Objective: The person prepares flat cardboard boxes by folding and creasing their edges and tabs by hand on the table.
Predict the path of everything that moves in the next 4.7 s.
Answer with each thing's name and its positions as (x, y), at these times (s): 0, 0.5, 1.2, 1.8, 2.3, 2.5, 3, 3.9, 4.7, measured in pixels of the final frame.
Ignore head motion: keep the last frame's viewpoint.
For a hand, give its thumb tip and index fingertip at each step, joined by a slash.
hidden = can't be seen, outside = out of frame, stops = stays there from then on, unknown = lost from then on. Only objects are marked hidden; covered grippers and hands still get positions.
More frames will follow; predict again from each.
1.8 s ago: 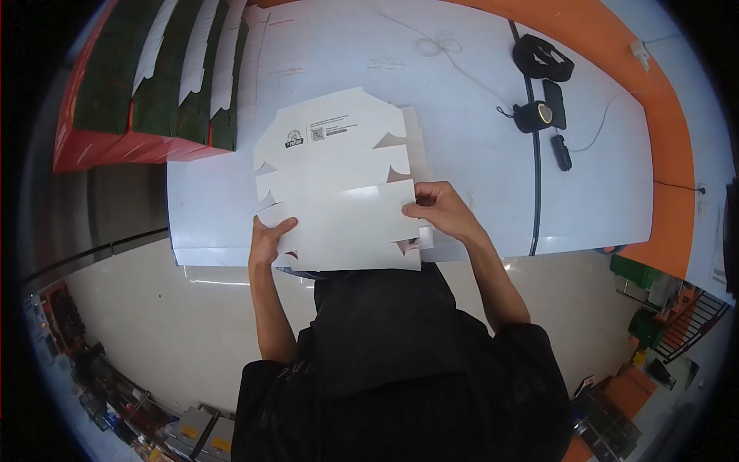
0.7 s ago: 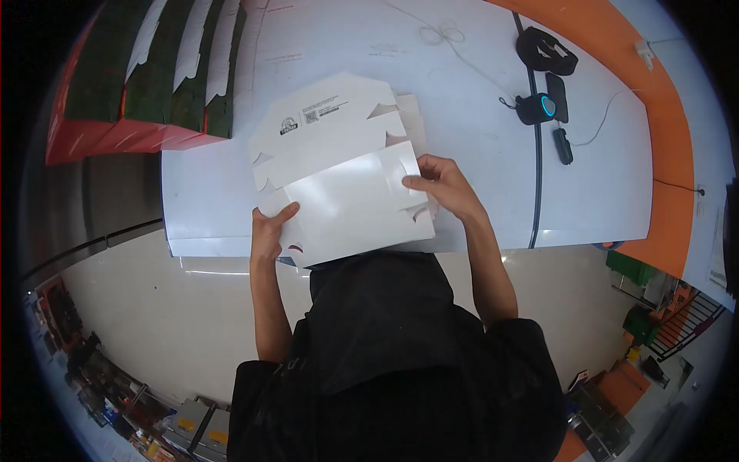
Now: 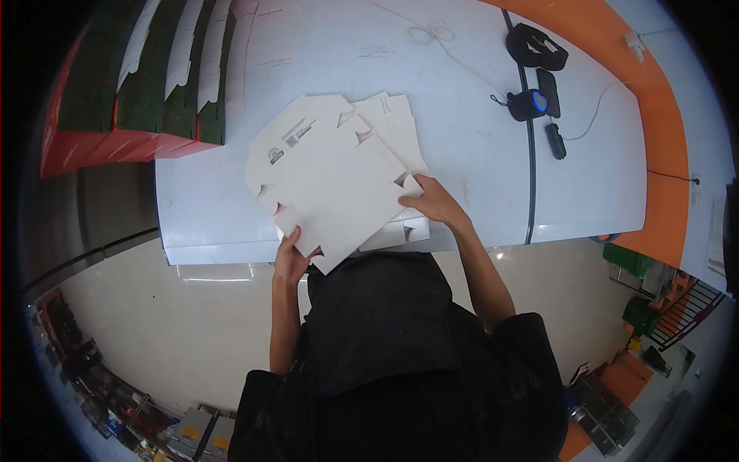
bundle of flat cardboard box blanks: (330, 179) (325, 184) (321, 180) (321, 185) (325, 190) (321, 188) (359, 159) (306, 41) (312, 42)
bundle of flat cardboard box blanks: (395, 129) (395, 129) (395, 129) (395, 129) (395, 129) (395, 129) (395, 129) (395, 129) (337, 186)
left hand: (301, 227)/(305, 215) (297, 244)/(311, 236) (329, 240)/(330, 237) (330, 241)/(335, 238) (314, 251)/(317, 243) (303, 257)/(303, 248) (329, 235)/(338, 213) (258, 93)/(245, 91) (295, 207)/(265, 199)
right hand: (403, 198)/(401, 183) (393, 208)/(393, 193) (396, 194)/(399, 183) (364, 224)/(378, 211) (389, 198)/(387, 194) (385, 211)/(374, 211) (389, 254)/(356, 237) (353, 70)/(364, 70) (394, 149)/(409, 130)

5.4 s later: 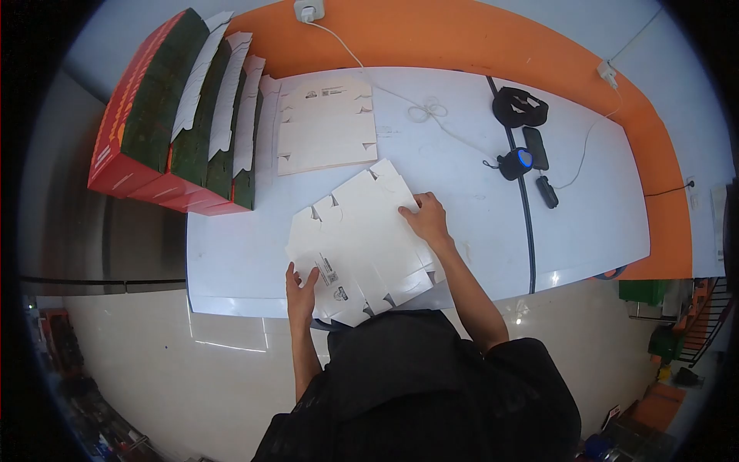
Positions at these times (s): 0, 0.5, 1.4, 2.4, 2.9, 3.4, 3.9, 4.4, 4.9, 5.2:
bundle of flat cardboard box blanks: (361, 246) (365, 241) (387, 254) (391, 235) (258, 306) (189, 394) (263, 312) (294, 289) (352, 242) (361, 233)
loose pile of cardboard box blanks: hidden hidden (397, 214) (397, 214) (394, 247) (363, 244) (367, 253) (394, 268) stops
left hand: (316, 269)/(292, 264) (310, 268)/(289, 265) (303, 265)/(289, 252) (284, 260)/(273, 242) (248, 320)/(250, 306) (215, 351)/(206, 339) (239, 350)/(242, 327) (250, 326)/(256, 305) (283, 266)/(275, 259) (294, 265)/(287, 258)
right hand: (401, 211)/(412, 201) (402, 213)/(417, 203) (427, 243)/(436, 230) (426, 230)/(431, 221) (447, 254)/(475, 240) (408, 229)/(426, 207) (414, 231)/(421, 209) (399, 220)/(383, 212) (397, 220)/(397, 197) (393, 215)/(399, 195)

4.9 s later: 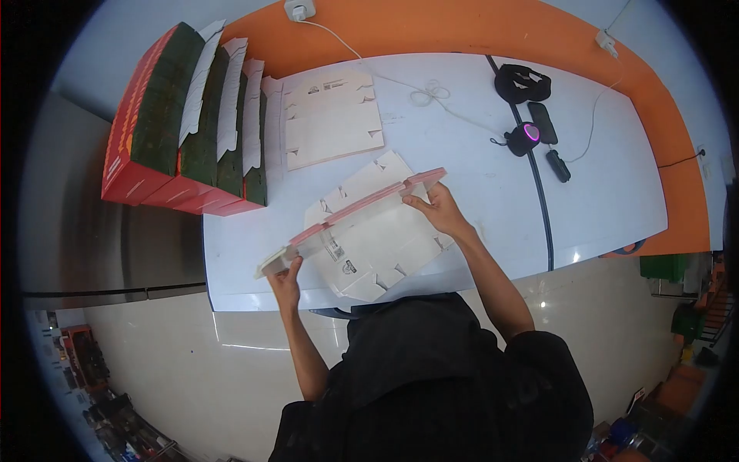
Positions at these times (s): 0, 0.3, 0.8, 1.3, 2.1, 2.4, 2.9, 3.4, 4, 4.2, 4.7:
bundle of flat cardboard box blanks: (352, 217) (354, 214) (383, 215) (376, 226) (374, 237) (375, 240) (378, 241) (375, 242) (378, 242) (373, 246) (373, 238)
left hand: (297, 256)/(290, 250) (309, 255)/(302, 249) (379, 288)/(375, 295) (341, 182)/(345, 159) (375, 217)/(368, 182) (373, 208)/(374, 187) (373, 192)/(368, 177) (371, 168)/(361, 157) (379, 181)/(369, 180) (371, 216)/(363, 187) (354, 202)/(353, 187)
right hand: (405, 200)/(404, 179) (402, 197)/(407, 177) (411, 180)/(410, 165) (383, 185)/(376, 168) (376, 220)/(377, 193) (382, 208)/(378, 188) (376, 165)/(381, 158) (373, 166)/(378, 151) (373, 197)/(371, 177) (381, 214)/(377, 183) (378, 191)/(391, 181)

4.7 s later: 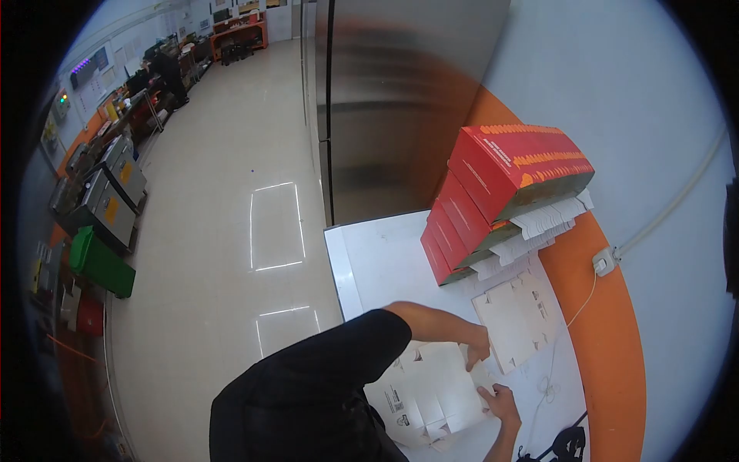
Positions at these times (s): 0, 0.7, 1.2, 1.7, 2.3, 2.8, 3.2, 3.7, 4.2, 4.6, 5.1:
bundle of flat cardboard box blanks: (433, 390) (540, 384) (460, 399) (438, 395) (441, 390) (441, 395) (472, 405) (536, 405) (499, 395) (497, 386) (499, 384)
left hand: (462, 369)/(470, 361) (559, 376)/(554, 351) (418, 405)/(432, 389) (383, 412)/(399, 396) (398, 405)/(406, 390) (383, 399)/(406, 394) (429, 401)/(446, 394) (516, 369)/(536, 353) (489, 366)/(498, 359) (501, 350)/(508, 346) (505, 354)/(513, 343)
right hand: (480, 389)/(486, 393) (570, 416)/(586, 422) (430, 439)/(454, 430) (396, 431)/(415, 426) (405, 421)/(415, 420) (400, 433)/(417, 423) (456, 437)/(466, 434) (554, 431)/(566, 430) (511, 422)/(522, 413) (520, 410)/(530, 389) (526, 402)/(540, 388)

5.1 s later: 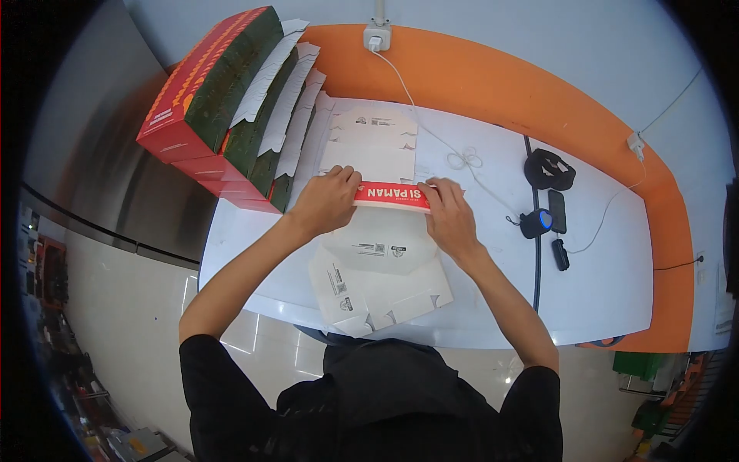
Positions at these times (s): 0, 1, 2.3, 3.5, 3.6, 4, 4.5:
bundle of flat cardboard box blanks: (385, 225) (373, 289) (374, 292) (361, 281) (365, 273) (353, 234) (372, 247)
left hand: (356, 201)/(350, 185) (340, 330)/(348, 312) (351, 346)/(341, 334) (350, 259)/(340, 250) (339, 261)/(328, 250) (309, 225)/(304, 212) (306, 254)/(295, 241)
right hand: (430, 205)/(421, 184) (398, 342)/(416, 309) (410, 341)/(415, 327) (395, 241)/(396, 191) (415, 258)/(433, 193) (434, 259)/(432, 237) (443, 275)/(443, 262)

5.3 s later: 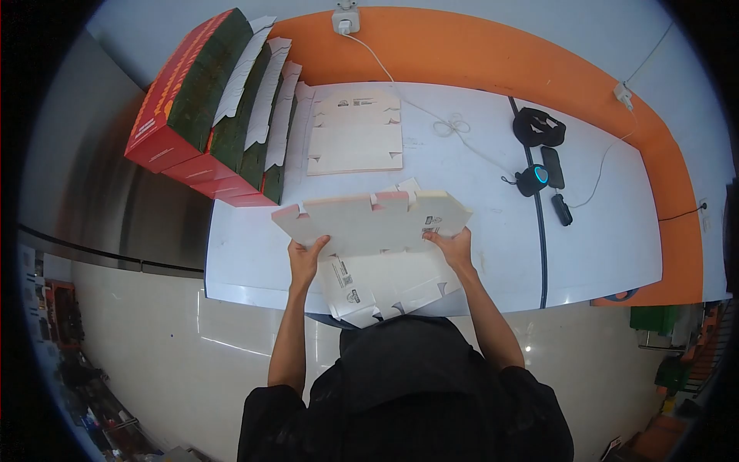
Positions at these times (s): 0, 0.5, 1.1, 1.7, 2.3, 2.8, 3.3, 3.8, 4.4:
bundle of flat cardboard box blanks: (372, 223) (369, 250) (370, 232) (391, 243) (368, 232) (369, 222) (384, 234) (412, 237) (376, 270)
left hand: (326, 237)/(317, 227) (324, 250)/(311, 243) (326, 241)/(319, 239) (351, 271)/(354, 265) (347, 255)/(341, 261) (378, 244)/(376, 244) (314, 269)/(315, 233) (372, 250)/(394, 209) (307, 252)/(311, 236)
right hand: (424, 235)/(433, 223) (421, 250)/(432, 243) (427, 239)/(431, 231) (444, 221)/(438, 208) (424, 243)/(425, 233) (397, 255)/(396, 227) (466, 265)/(467, 230) (445, 264)/(432, 216) (465, 263)/(465, 244)

